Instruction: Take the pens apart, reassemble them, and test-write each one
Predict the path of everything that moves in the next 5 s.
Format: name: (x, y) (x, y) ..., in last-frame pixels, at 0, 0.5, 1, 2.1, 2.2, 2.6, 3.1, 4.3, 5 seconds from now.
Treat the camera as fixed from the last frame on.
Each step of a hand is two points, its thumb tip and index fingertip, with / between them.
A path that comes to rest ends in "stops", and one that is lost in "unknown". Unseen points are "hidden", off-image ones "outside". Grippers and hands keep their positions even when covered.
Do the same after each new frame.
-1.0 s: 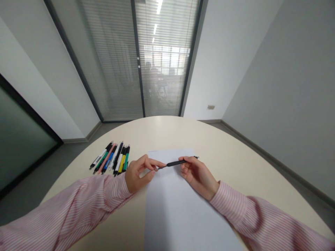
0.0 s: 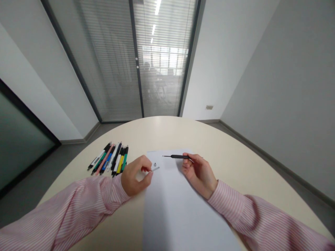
black pen (barrel): (184, 158) (184, 158) (184, 158) (185, 157) (186, 156) (187, 156) (182, 154) (171, 177) (169, 175)
thin ink refill: (167, 156) (168, 158) (167, 158) (159, 156) (159, 157) (160, 173) (163, 176) stops
left hand: (150, 171)/(150, 173) (156, 170)/(154, 173) (157, 170)/(155, 172) (146, 160)/(147, 159) (146, 163)/(145, 164) (156, 194)/(160, 192) (159, 196)/(164, 193) (158, 204)/(160, 204) (156, 224)/(150, 226)
right hand: (188, 155)/(186, 154) (187, 155)/(186, 155) (187, 155)/(186, 155) (188, 155)/(186, 155) (190, 155)/(188, 154) (191, 154)/(189, 154) (189, 155)/(186, 153) (179, 181)/(168, 177) (164, 236)/(175, 234)

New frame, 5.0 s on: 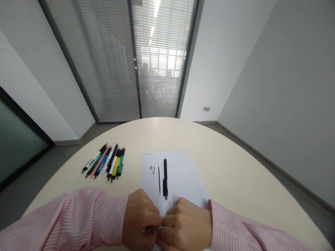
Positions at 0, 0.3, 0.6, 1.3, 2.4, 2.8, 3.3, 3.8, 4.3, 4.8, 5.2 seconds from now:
black pen (barrel): (165, 178) (165, 178) (166, 178) (170, 165) (173, 171) (167, 179) (166, 180) (166, 181) (166, 174) (166, 174) (166, 179)
thin ink refill: (159, 178) (159, 178) (159, 178) (159, 178) (155, 177) (136, 148) (144, 159) (152, 167) (158, 157) (158, 156) (153, 160)
small pen spring: (154, 170) (154, 170) (154, 170) (154, 170) (154, 170) (154, 170) (154, 170) (154, 170) (154, 170) (154, 170) (150, 157)
left hand: (152, 230)/(146, 233) (154, 229)/(147, 232) (154, 228)/(146, 231) (154, 229)/(147, 230) (150, 179)/(158, 179) (134, 147)/(132, 146) (143, 159)/(143, 158) (149, 167)/(151, 167) (153, 171)/(156, 164) (154, 172)/(155, 168) (150, 159)/(148, 156)
right hand: (160, 242)/(171, 240) (162, 233)/(176, 236) (169, 179)/(164, 178) (173, 174)/(174, 160) (172, 180)/(169, 175) (173, 190)/(167, 186) (173, 190)/(164, 186) (172, 191)/(165, 187) (172, 186)/(165, 182) (172, 186)/(165, 181) (172, 190)/(165, 187)

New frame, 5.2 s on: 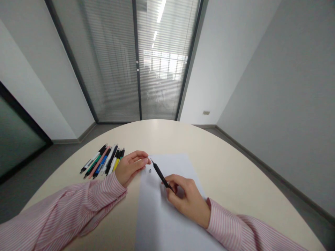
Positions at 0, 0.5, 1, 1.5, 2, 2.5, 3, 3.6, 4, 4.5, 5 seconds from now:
black pen (barrel): (164, 180) (164, 182) (164, 182) (164, 182) (164, 181) (164, 179) (165, 181) (165, 180) (167, 170) (168, 173) (168, 176)
silver pen tip cone: (150, 171) (150, 171) (150, 171) (150, 171) (150, 171) (150, 170) (147, 161) (148, 166) (150, 165) (151, 169) (153, 173)
left hand: (149, 160)/(147, 156) (145, 158)/(144, 154) (146, 160)/(145, 156) (149, 165)/(148, 153) (147, 162)/(149, 159) (151, 173)/(152, 170) (145, 159)/(145, 159) (147, 163)/(146, 162) (150, 168)/(146, 165) (151, 172)/(148, 167) (151, 175)/(150, 171)
right hand: (169, 191)/(163, 188) (171, 192)/(162, 189) (170, 193)/(162, 190) (169, 192)/(162, 189) (169, 191)/(162, 187) (169, 189)/(162, 184) (171, 190)/(162, 185) (171, 188)/(163, 184) (173, 175)/(168, 170) (170, 177)/(168, 176) (168, 180)/(168, 176)

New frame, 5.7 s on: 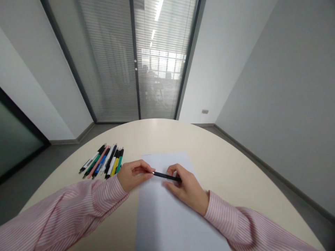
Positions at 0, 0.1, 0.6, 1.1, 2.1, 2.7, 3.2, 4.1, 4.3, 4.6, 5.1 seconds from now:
black pen (barrel): (168, 177) (168, 177) (168, 177) (167, 176) (173, 154) (173, 155) (173, 154) (163, 145) (163, 149) (162, 146) (162, 146)
silver pen tip cone: (153, 173) (153, 174) (153, 172) (152, 171) (159, 167) (168, 175) (169, 173) hidden hidden hidden hidden
left hand: (152, 175)/(151, 172) (153, 175)/(150, 172) (152, 175)/(150, 172) (151, 173)/(150, 171) (154, 179)/(148, 181) (154, 195)/(143, 197) stops
right hand: (166, 180)/(167, 176) (167, 180)/(169, 178) (168, 177)/(168, 181) (169, 178)/(167, 182) (183, 137)/(179, 147) (177, 134)/(179, 148) (173, 134)/(170, 144) (153, 146)/(156, 150) (151, 151)/(156, 152) stops

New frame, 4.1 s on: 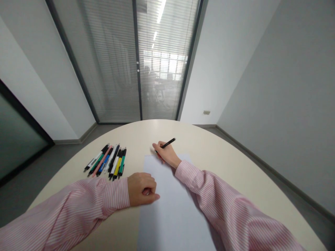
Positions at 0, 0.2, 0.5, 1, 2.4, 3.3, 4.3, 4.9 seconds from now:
black pen (barrel): (165, 145) (165, 149) (164, 146) (163, 146) (175, 143) (187, 157) (204, 152) (193, 153)
right hand: (155, 146)/(158, 150) (153, 151)/(157, 152) (155, 150)/(159, 153) (156, 151)/(159, 153) (159, 141)/(164, 146) (195, 140)/(192, 161) (204, 156)/(203, 151) (195, 163)/(192, 157)

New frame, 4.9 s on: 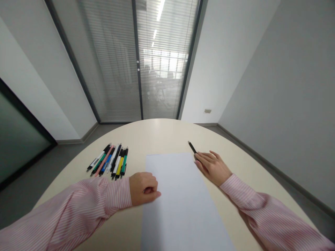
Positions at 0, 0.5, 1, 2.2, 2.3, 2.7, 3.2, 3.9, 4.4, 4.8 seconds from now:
green pen with black grip: (124, 162) (124, 162) (124, 162) (138, 161) (144, 162) (156, 165) (166, 161) (170, 163) stops
left hand: (159, 192)/(148, 195) (160, 192)/(149, 195) (155, 169)/(148, 172) (142, 154)/(137, 156) (147, 158)/(142, 158) (153, 164)/(153, 165) (153, 163)/(149, 161) (158, 168)/(153, 165) (152, 166)/(152, 168) (152, 166)/(152, 172)
right hand: (197, 162)/(194, 156) (171, 191)/(176, 198) (168, 197)/(174, 202) (168, 196)/(175, 201) (169, 197)/(175, 201) (170, 169)/(168, 166) (181, 155)/(174, 158) (177, 158)/(171, 160) (175, 160)/(169, 161) (174, 160)/(169, 162)

